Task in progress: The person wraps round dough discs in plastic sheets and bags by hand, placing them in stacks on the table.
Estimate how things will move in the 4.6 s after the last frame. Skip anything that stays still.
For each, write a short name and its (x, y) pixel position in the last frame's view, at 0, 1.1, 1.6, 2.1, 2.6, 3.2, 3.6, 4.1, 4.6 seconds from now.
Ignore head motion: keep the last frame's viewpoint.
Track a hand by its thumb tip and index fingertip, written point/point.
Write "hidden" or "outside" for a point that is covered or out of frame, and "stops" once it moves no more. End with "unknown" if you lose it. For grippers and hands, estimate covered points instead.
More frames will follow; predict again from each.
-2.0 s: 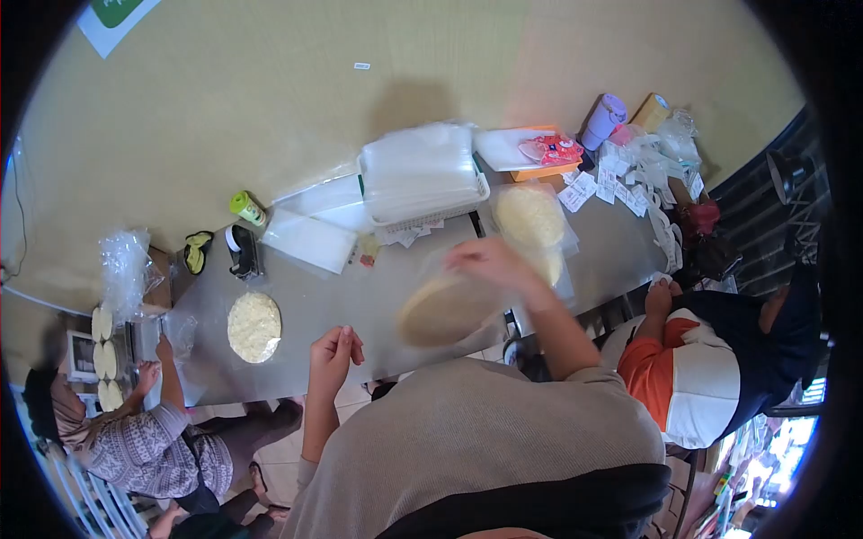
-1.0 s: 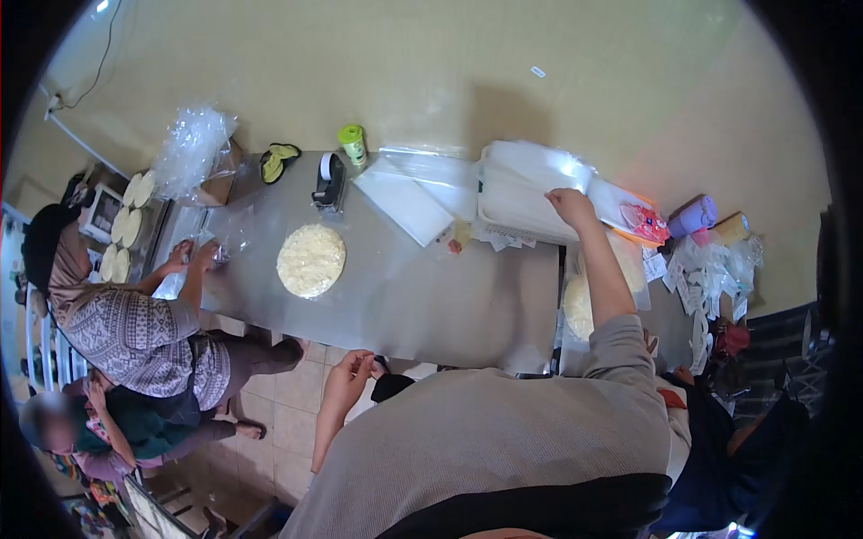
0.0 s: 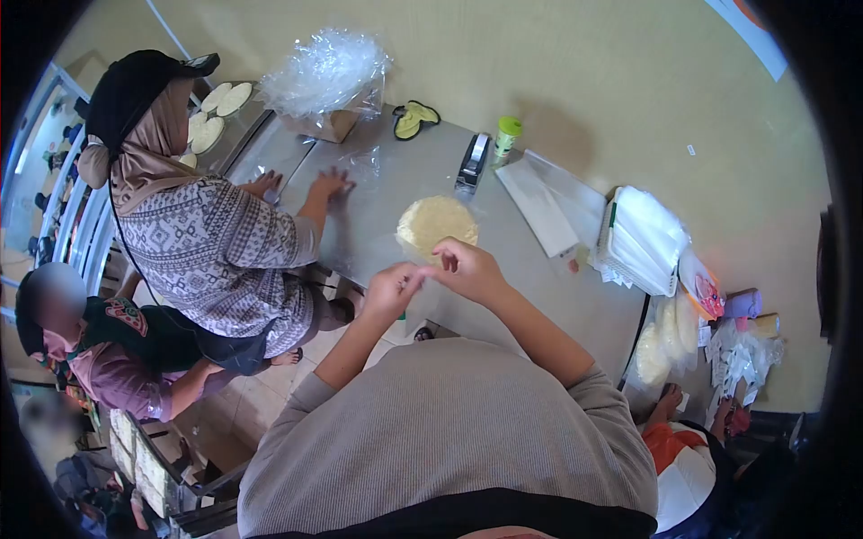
plastic-wrapped round dough disc: (437, 228) (426, 227) (521, 235) (569, 316) (530, 343) (530, 301) (509, 281) (492, 252) (480, 255)
clear plastic bag: (434, 245) (328, 329) (406, 275) (468, 239) (503, 253) (494, 237) (471, 238) (469, 226) (486, 251)
left hand: (422, 275)/(418, 274) (308, 320)/(302, 322) (366, 268)/(362, 264) (497, 247)/(501, 239) (543, 277)/(542, 264) (470, 292)/(467, 270) (476, 298)/(476, 272) (469, 273)/(459, 246) (488, 280)/(487, 252)
right hand: (432, 266)/(447, 266) (445, 220)/(444, 218) (563, 222)/(537, 203) (623, 298)/(596, 277) (582, 306)/(552, 297) (586, 273)/(557, 264) (554, 253)/(525, 243) (539, 220)/(515, 212) (494, 267)/(518, 251)

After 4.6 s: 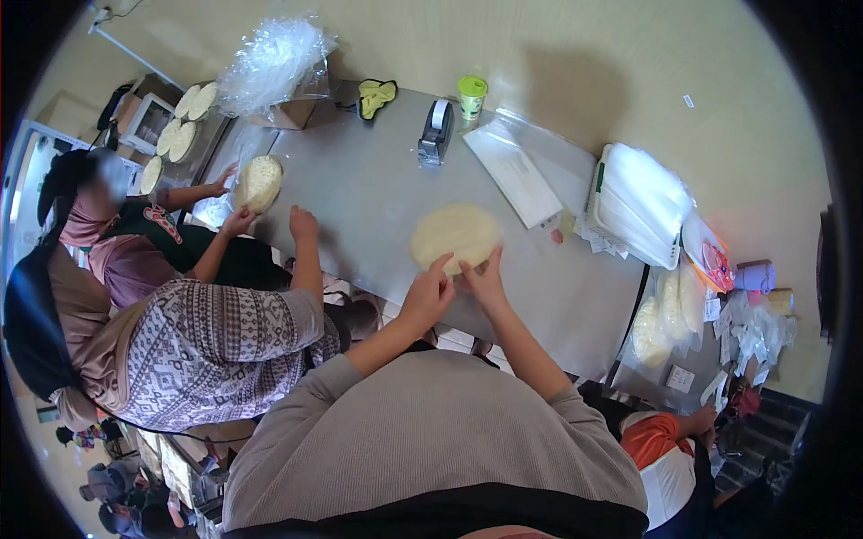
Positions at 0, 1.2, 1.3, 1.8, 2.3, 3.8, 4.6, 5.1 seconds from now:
plastic-wrapped round dough disc: (456, 239) (560, 332) (593, 328) (685, 297) (693, 302) stops
clear plastic bag: (456, 243) (598, 347) (623, 342) (692, 310) (704, 316) hidden hidden hidden
clear plastic bag: hidden hidden hidden hidden (641, 206) (420, 251) (314, 312) (288, 359)
left hand: (451, 286)/(448, 255) (587, 306)/(578, 326) (590, 319)/(581, 337) (509, 336)/(506, 344) (485, 365)/(486, 364) (401, 270)/(413, 262) (288, 318)/(284, 321) (257, 339)/(255, 335)
right hand: (464, 261)/(493, 238) (618, 315)/(611, 306) (666, 329)/(661, 321) (682, 312)/(681, 312) (650, 238)/(651, 230) (446, 250)/(456, 260) (324, 284)/(328, 288) (363, 255)/(369, 250)

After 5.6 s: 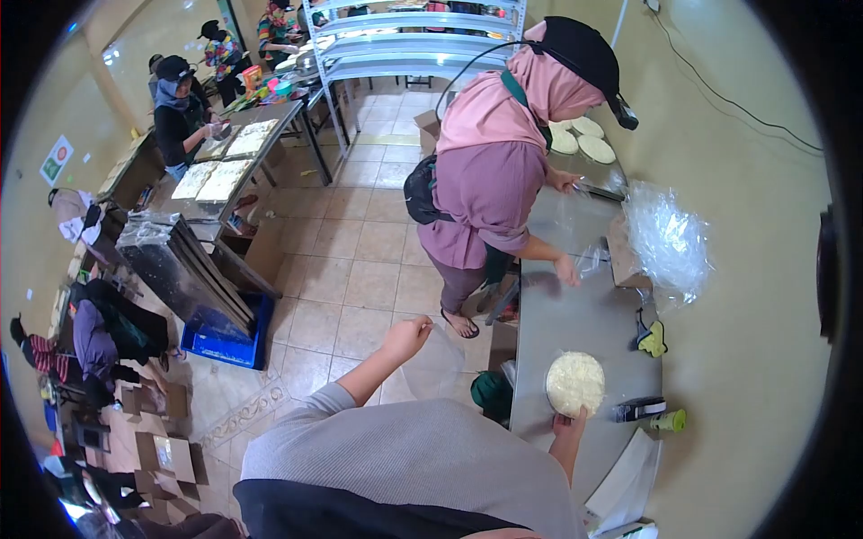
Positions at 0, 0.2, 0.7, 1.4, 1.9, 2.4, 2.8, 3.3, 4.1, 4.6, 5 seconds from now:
plastic-wrapped round dough disc: (576, 384) (580, 379) (600, 405) hidden hidden hidden hidden hidden hidden hidden hidden
clear plastic bag: (425, 369) (418, 367) (436, 361) (506, 376) (612, 460) (596, 498) (592, 497) (594, 499) (591, 466) (600, 451) (620, 463)
left hand: (431, 328)/(428, 326) (421, 329)/(418, 326) (426, 324)/(425, 320) (498, 332)/(496, 333) (591, 458)/(604, 456) (579, 504)/(585, 497) (565, 496)/(569, 491) (565, 502)/(570, 497) (540, 466)/(550, 461) (547, 458)/(555, 453) (588, 481)/(605, 467)
right hand: (587, 404)/(576, 402) (592, 394)/(587, 385) (608, 437)/(601, 416) unknown

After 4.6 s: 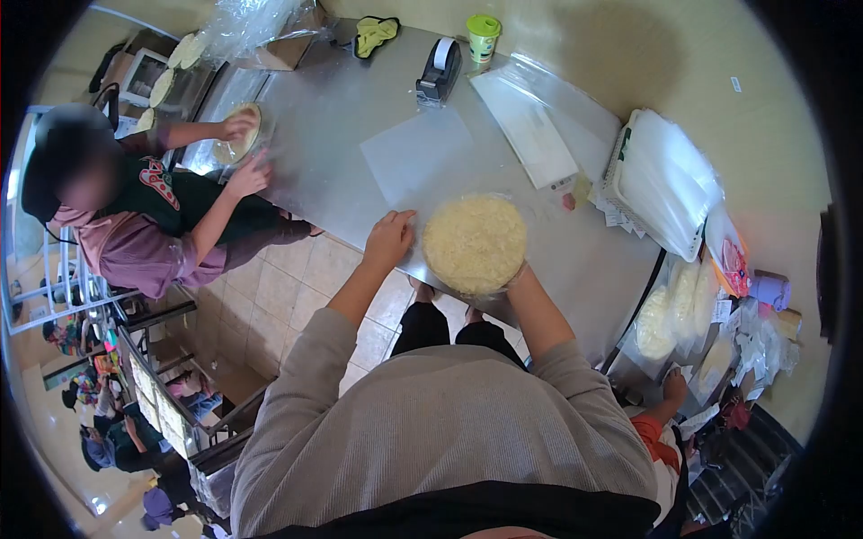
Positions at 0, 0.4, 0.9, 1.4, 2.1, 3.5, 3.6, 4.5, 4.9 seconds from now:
plastic-wrapped round dough disc: hidden hidden (472, 243) (473, 242) hidden (450, 226) (449, 231) (449, 230) (495, 308)
clear plastic bag: (418, 164) (420, 154) (420, 154) (420, 154) (410, 175) (451, 243) (450, 249) (450, 247) (512, 327)
left hand: (410, 229)/(413, 215) (457, 194)/(451, 162) (454, 235)/(460, 230) (454, 233)/(450, 207) (403, 236)/(399, 223) (454, 318)/(452, 300) (452, 322)/(449, 304) (453, 298)/(461, 307) (529, 316)/(516, 341)

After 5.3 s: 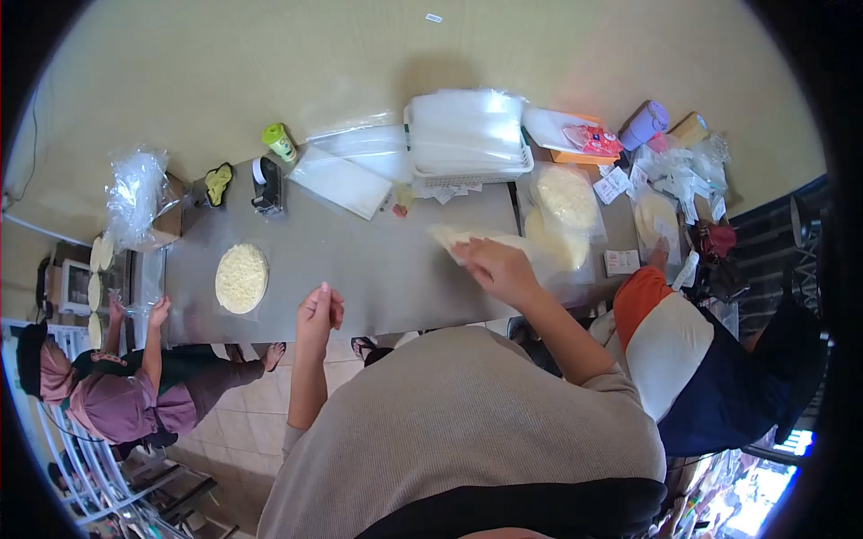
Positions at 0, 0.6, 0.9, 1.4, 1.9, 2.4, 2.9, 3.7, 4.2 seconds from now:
clear plastic bag: hidden (461, 133) (442, 141) (304, 196) (263, 296) (201, 328) (186, 369) (232, 403) (239, 409)
left hand: (324, 285)/(340, 302) (306, 344)/(322, 351) (296, 335)/(312, 342) (315, 264)/(329, 258) (272, 317)/(286, 319) (204, 335)/(213, 348) (191, 384)/(194, 387) (223, 421)/(221, 414) (225, 431)/(226, 426)
right hand: (466, 264)/(458, 253) (477, 151)/(479, 143) (450, 129)/(449, 125) (336, 203)/(329, 203) (283, 296)/(299, 305) (214, 338)/(225, 328) (191, 354)/(195, 359) (221, 394)/(214, 378) (228, 360)/(228, 360)

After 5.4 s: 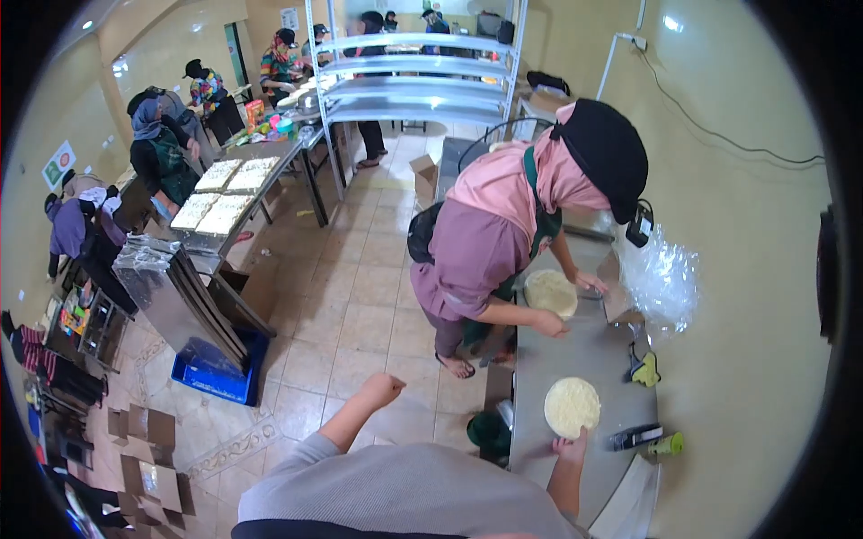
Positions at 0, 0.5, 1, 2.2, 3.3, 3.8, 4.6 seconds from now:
plastic-wrapped round dough disc: (572, 407) (573, 405) (576, 414) hidden (647, 506) outside outside
clear plastic bag: (402, 422) (398, 422) (395, 418) (398, 411) (530, 437) (616, 480) (593, 494)
left hand: (399, 389)/(403, 387) (386, 389)/(390, 386) (388, 390)/(390, 387) (386, 391)/(388, 389) (518, 409)/(526, 401) (596, 495)/(606, 490) (573, 513)/(581, 505)
right hand: (586, 425)/(573, 426) (586, 418)/(581, 409) (592, 426)/(587, 413) unknown

